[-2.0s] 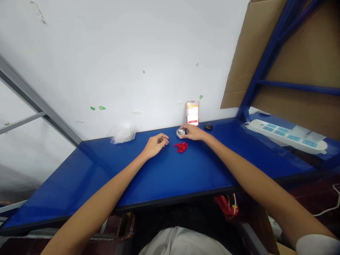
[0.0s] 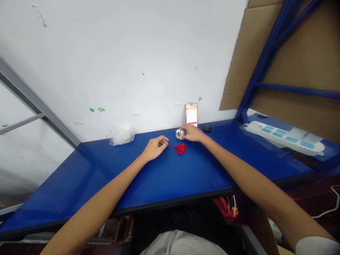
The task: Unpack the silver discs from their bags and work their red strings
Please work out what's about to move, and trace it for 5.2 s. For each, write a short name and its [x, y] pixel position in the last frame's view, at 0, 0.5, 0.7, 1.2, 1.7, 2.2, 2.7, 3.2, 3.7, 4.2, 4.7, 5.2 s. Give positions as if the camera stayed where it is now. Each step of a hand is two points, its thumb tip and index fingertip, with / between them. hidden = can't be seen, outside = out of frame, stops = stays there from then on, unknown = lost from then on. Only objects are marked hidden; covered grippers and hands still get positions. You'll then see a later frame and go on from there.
right hand: [180, 139]/[180, 132] [181, 139]/[180, 133] [181, 139]/[180, 132] [181, 139]/[181, 132] [181, 139]/[181, 133] [180, 136]/[181, 134] [180, 137]/[180, 135] [178, 132]/[180, 136] [179, 142]/[178, 135] [179, 141]/[178, 137] [178, 138]/[178, 133] [178, 138]/[179, 133]

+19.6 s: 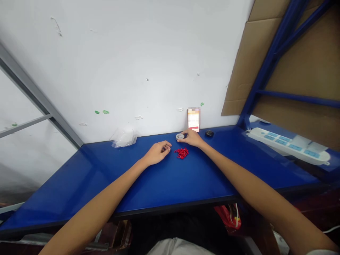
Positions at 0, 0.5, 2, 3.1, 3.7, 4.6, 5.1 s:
bunch of red strings: [182, 153] [182, 153] [183, 152] hidden hidden [162, 142] [161, 143]
left hand: [170, 149]/[173, 147] [170, 149]/[173, 147] [186, 170]/[192, 155] [188, 169]/[194, 154] [173, 151]/[171, 141] [158, 139]/[160, 138] [162, 143]/[164, 143]

